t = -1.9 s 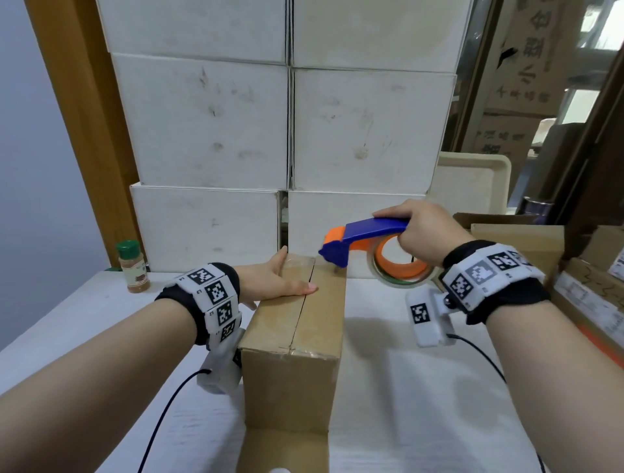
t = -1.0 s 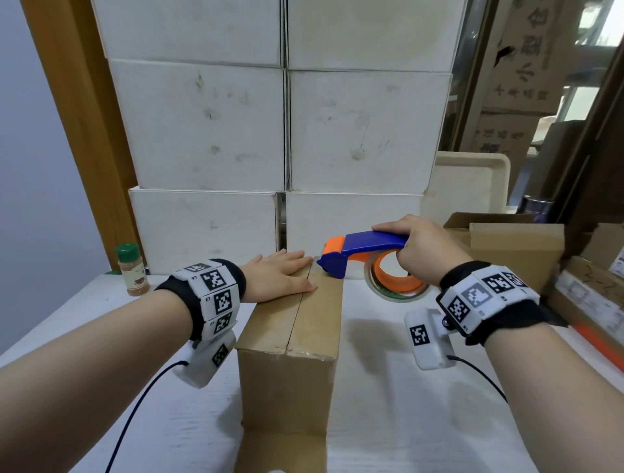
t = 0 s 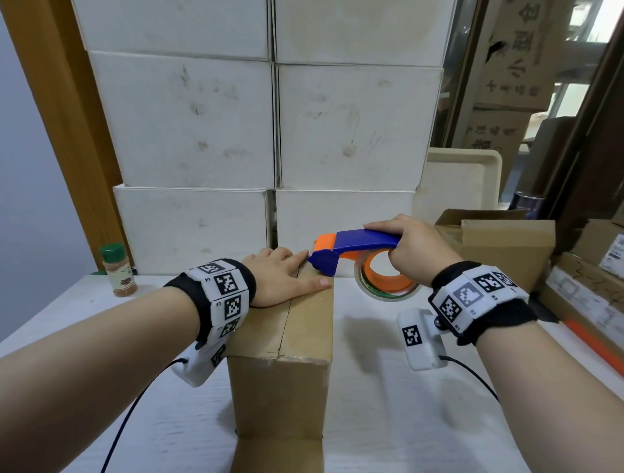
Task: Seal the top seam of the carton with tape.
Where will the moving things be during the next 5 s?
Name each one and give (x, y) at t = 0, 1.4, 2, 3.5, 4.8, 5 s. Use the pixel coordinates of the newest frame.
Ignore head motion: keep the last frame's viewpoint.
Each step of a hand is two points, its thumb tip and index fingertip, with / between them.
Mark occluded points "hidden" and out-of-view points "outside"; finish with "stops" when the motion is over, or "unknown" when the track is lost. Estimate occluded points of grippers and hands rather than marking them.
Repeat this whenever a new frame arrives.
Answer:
brown cardboard carton: (284, 348) (295, 343) (288, 341) (305, 339) (319, 334) (318, 332)
blue and orange tape dispenser: (366, 259) (343, 257) (345, 297) (363, 262) (335, 255) (337, 256)
left hand: (329, 281)/(308, 254) (327, 275)/(299, 247) (325, 273)/(300, 245) (294, 264)/(297, 253) (285, 274)/(286, 260) (284, 267)/(285, 263)
right hand: (395, 247)/(363, 222) (359, 219)/(351, 228) (355, 283)/(348, 281) (375, 248)/(365, 238) (368, 238)/(322, 215) (369, 239)/(324, 216)

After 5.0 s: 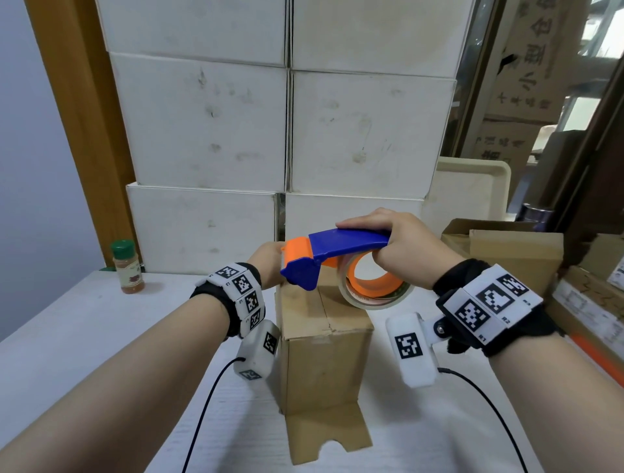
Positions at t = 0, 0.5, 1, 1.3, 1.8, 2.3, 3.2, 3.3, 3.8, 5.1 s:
brown cardboard carton: (323, 336) (321, 324) stops
blue and orange tape dispenser: (347, 261) (351, 260) (349, 265) (339, 266) (332, 272) (332, 273) (330, 272) (329, 272) (327, 270) (342, 269)
left hand: (291, 270)/(291, 266) (290, 248)/(289, 232) (290, 265)/(303, 251) (293, 282)/(296, 267) (287, 277)/(296, 252) (267, 292)/(277, 296) (274, 293)/(278, 293) (271, 302)/(280, 290) (273, 291)/(281, 296) (284, 284)/(293, 270)
right hand: (379, 246)/(336, 222) (383, 244)/(339, 220) (382, 249)/(337, 225) (372, 246)/(323, 224) (361, 248)/(310, 236) (361, 248)/(311, 236) (359, 248)/(310, 234) (357, 247)/(310, 233) (354, 247)/(309, 231) (372, 249)/(329, 230)

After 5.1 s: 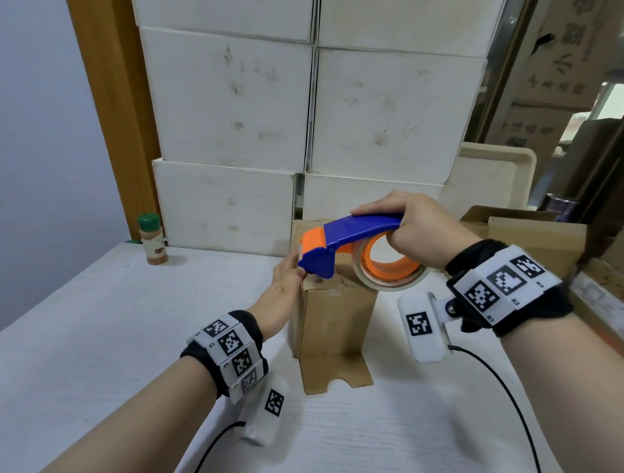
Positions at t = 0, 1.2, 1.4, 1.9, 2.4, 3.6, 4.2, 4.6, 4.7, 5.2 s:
brown cardboard carton: (332, 297) (328, 298) (329, 296) (306, 285) (301, 281) (308, 286) stops
blue and orange tape dispenser: (361, 247) (355, 244) (358, 242) (385, 243) (382, 248) (396, 281) (404, 297) (361, 292) (365, 284) (368, 289)
left hand: (303, 259)/(312, 246) (340, 286)/(327, 268) (333, 281)/(322, 259) (294, 279)/(278, 238) (287, 273)/(275, 231) (322, 255)/(318, 237) (335, 254)/(320, 240) (346, 258)/(323, 240) (351, 265)/(324, 239) (351, 277)/(325, 237)
right hand: (392, 228)/(350, 208) (386, 226)/(345, 203) (392, 226)/(350, 203) (418, 232)/(377, 208) (418, 242)/(376, 214) (431, 279)/(396, 250) (445, 293)/(403, 268) (365, 286)/(356, 286) (374, 266)/(355, 264) (378, 276)/(356, 270)

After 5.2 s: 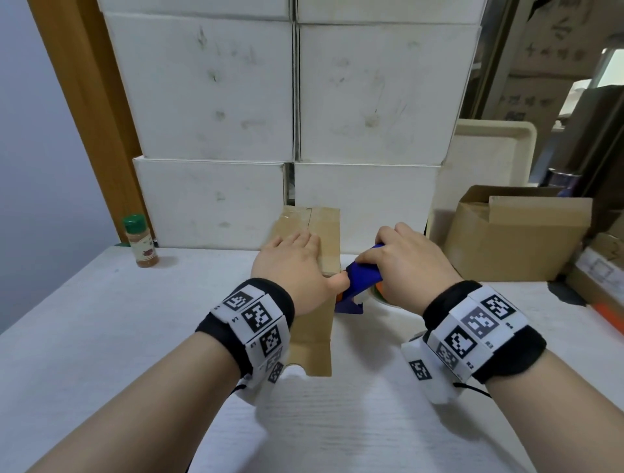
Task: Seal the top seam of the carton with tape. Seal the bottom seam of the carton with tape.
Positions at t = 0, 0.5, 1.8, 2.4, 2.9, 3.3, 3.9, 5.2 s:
brown cardboard carton: (306, 282) (304, 282) (301, 283) (301, 283) (298, 283) (297, 272) (315, 290) (317, 305)
blue and orange tape dispenser: (366, 280) (368, 284) (371, 287) (375, 288) (374, 287) (397, 271) (418, 217) (304, 228)
left hand: (346, 269)/(318, 229) (345, 269)/(338, 233) (352, 291)/(335, 231) (348, 248)/(333, 231) (353, 258)/(346, 229) (335, 279)/(304, 225) (310, 279)/(303, 257) (309, 273)/(299, 244)
right hand: (375, 266)/(352, 261) (374, 267)/(351, 267) (372, 267)/(351, 262) (376, 265)/(352, 260) (377, 263)/(353, 260) (410, 248)/(376, 241) (447, 196)/(404, 175) (335, 202)/(288, 192)

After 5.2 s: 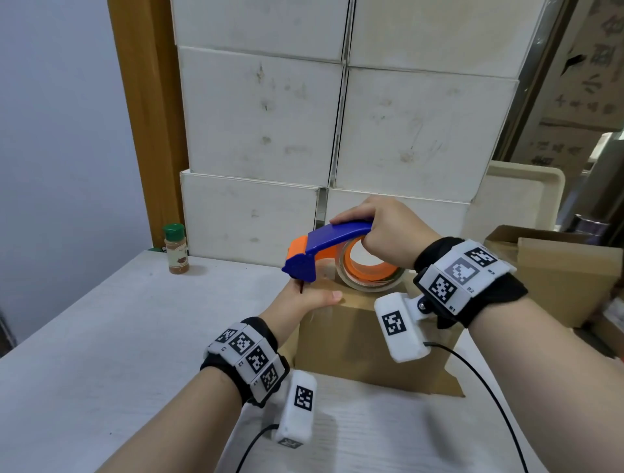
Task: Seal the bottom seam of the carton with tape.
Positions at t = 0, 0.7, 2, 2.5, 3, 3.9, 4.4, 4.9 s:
blue and orange tape dispenser: (342, 254) (344, 252) (334, 253) (330, 252) (359, 247) (378, 262) stops
left hand: (346, 297)/(335, 267) (290, 281)/(305, 269) (280, 282)/(282, 279) (263, 277)/(266, 260) (289, 273)/(290, 272) (312, 294)/(313, 300) (320, 293)/(323, 305) (316, 297)/(320, 290)
right hand: (374, 231)/(330, 218) (375, 233)/(333, 218) (368, 235)/(324, 220) (363, 234)/(319, 219) (392, 225)/(346, 213) (409, 243)/(363, 233) stops

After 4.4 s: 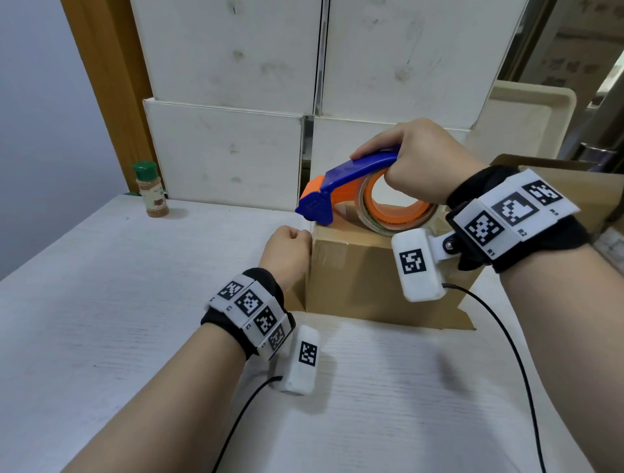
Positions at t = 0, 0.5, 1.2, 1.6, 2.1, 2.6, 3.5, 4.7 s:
brown cardboard carton: (387, 267) (387, 267) (387, 267) (388, 266) (386, 266) (381, 265) (347, 257) (346, 258)
blue and orange tape dispenser: (365, 190) (363, 190) (365, 189) (364, 188) (372, 191) (391, 189) (349, 186) (375, 190)
left hand: (305, 229)/(308, 241) (301, 234)/(305, 227) (308, 215)/(320, 219) (351, 226)/(339, 206) (340, 230)/(325, 204) (329, 231)/(326, 183) (284, 191)/(293, 188) (301, 187)/(300, 196)
right hand: (398, 168)/(348, 159) (398, 167)/(348, 157) (397, 167)/(350, 155) (395, 167)/(349, 155) (417, 160)/(364, 154) (430, 163)/(377, 153) (385, 155)/(333, 149) (413, 156)/(357, 153)

